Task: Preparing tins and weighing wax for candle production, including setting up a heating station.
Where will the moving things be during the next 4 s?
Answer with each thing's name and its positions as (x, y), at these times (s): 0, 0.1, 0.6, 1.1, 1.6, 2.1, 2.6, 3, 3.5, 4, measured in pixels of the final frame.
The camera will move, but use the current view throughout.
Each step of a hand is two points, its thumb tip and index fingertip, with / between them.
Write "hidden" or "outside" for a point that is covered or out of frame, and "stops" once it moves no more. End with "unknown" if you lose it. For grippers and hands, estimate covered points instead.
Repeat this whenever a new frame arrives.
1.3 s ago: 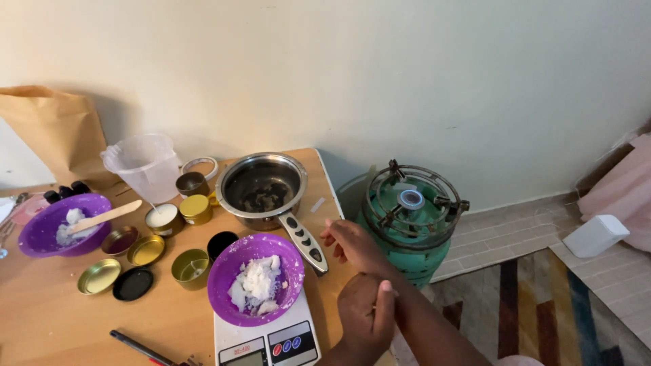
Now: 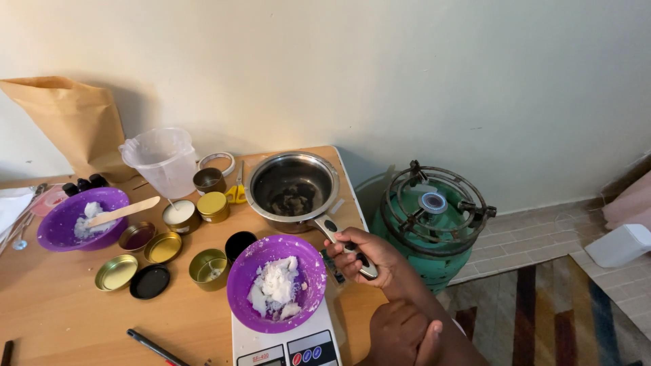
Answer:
steel saucepan with black and silver handle: (293, 190) (294, 190) (311, 193) (328, 196) (342, 199) (405, 172) (458, 170) (458, 175) (450, 175) (450, 175)
left hand: (438, 320)/(417, 337) (425, 317)/(420, 311) (366, 269)/(346, 250) (361, 234)/(379, 253) (394, 240)/(392, 248) (457, 224)/(451, 233) (492, 219)/(485, 227) (494, 222)/(488, 227) (496, 221)/(485, 231) (495, 218)/(478, 228)
right hand: (337, 236)/(331, 242) (337, 238)/(331, 241) (348, 246)/(368, 264) (373, 244)/(385, 254) (388, 254)/(394, 260) (443, 238)/(451, 251) (479, 233)/(481, 240) (487, 244)/(494, 252) (489, 241)/(495, 252) (492, 237)/(497, 244)

